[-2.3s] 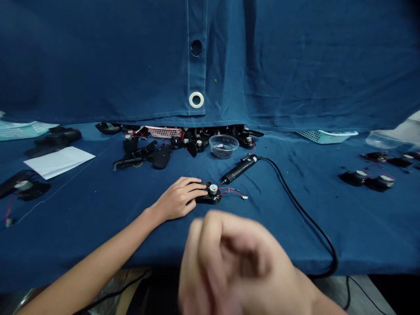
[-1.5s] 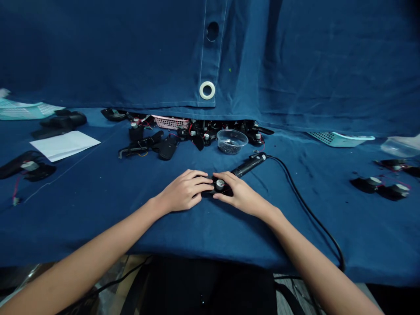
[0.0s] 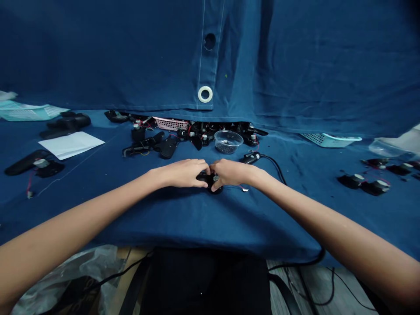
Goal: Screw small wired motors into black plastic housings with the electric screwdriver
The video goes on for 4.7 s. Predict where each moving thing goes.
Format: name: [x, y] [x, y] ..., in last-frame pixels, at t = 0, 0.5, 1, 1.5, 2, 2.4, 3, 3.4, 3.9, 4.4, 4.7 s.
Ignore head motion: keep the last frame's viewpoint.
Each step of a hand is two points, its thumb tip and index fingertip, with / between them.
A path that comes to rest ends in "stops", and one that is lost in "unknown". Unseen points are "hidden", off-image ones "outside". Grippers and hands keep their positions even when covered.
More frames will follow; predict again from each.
black plastic housing with wired motor: [205, 181] [210, 185] [209, 201] [207, 198] [220, 182] [221, 181] [223, 182] [221, 182] [221, 181] [215, 182] [219, 181]
black corded electric screwdriver: [244, 162] [241, 164] [247, 161] [260, 146] [256, 150] [253, 153] [243, 159] [239, 161] stops
left hand: [208, 186]/[209, 176] [221, 185]/[225, 171] [205, 181]/[200, 173] [195, 206]/[207, 180] [219, 191]/[216, 164] [212, 192]/[213, 177] [211, 190]/[219, 173] [213, 189]/[217, 173] [211, 181]/[211, 177] stops
right hand: [213, 190]/[211, 178] [239, 159]/[251, 159] [250, 152]/[251, 158] [269, 139]/[263, 147] [265, 142]/[262, 150] [259, 145]/[257, 152] [247, 152]/[247, 158] [246, 155]/[246, 162] [231, 172]/[226, 171] [224, 190]/[209, 185] [222, 170]/[221, 169]

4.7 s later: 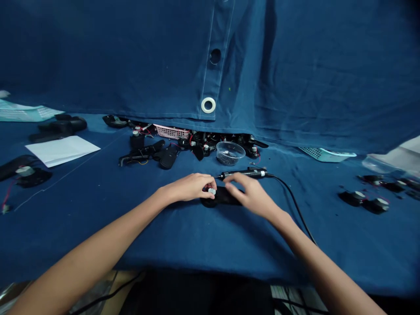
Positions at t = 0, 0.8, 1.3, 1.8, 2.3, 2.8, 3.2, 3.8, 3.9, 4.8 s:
black corded electric screwdriver: [243, 174] [240, 174] [270, 158] [268, 169] [267, 167] [267, 168] [266, 167] [266, 167] [267, 167] [260, 169]
left hand: [216, 197]/[216, 192] [216, 197]/[215, 192] [217, 198]/[216, 193] [231, 152]/[234, 153] [228, 164]/[232, 157] [228, 160]/[228, 158] [230, 155]/[232, 155] [233, 147]/[235, 149] [227, 155]/[231, 155] [220, 169]/[229, 162]
right hand: [228, 186]/[226, 185] [240, 166]/[240, 170] [280, 155]/[271, 157] [277, 162]/[271, 165] [275, 160]/[270, 166] [273, 160]/[269, 166] [272, 160]/[269, 165] [273, 159]/[269, 165] [273, 159]/[269, 165] [265, 161]/[261, 167]

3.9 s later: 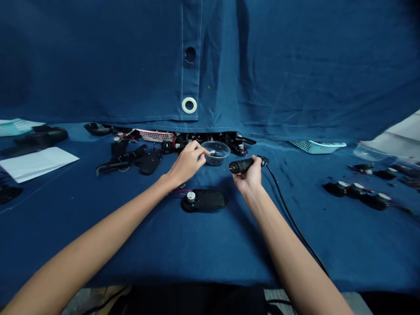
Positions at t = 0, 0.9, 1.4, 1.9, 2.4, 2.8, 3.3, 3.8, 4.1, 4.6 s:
black corded electric screwdriver: [247, 164] [239, 167] [234, 167] [230, 167] stops
left hand: [203, 155]/[209, 155] [195, 171]/[204, 163] [198, 177]/[204, 176] [196, 177]/[202, 171] stops
right hand: [253, 155]/[248, 162] [244, 158]/[241, 165] [239, 157]/[236, 162] [235, 156]/[231, 161] [234, 156]/[230, 163] stops

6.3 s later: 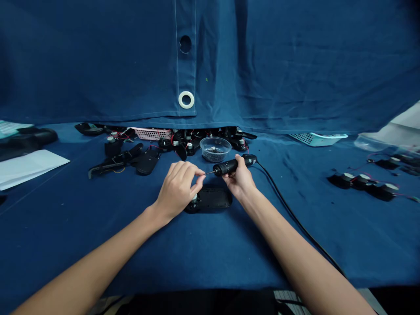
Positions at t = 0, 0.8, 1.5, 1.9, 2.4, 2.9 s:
black corded electric screwdriver: [233, 165] [233, 166] [232, 166] [232, 166] [234, 165] [244, 161]
left hand: [202, 177]/[202, 176] [200, 175]/[200, 174] [199, 177]/[200, 173] [196, 175]/[198, 175] [198, 176]/[198, 174] [198, 187]/[197, 186]
right hand: [236, 155]/[234, 162] [237, 155]/[233, 162] [235, 155]/[230, 160] [235, 155]/[231, 160] [237, 154]/[234, 160] [247, 150]/[243, 157]

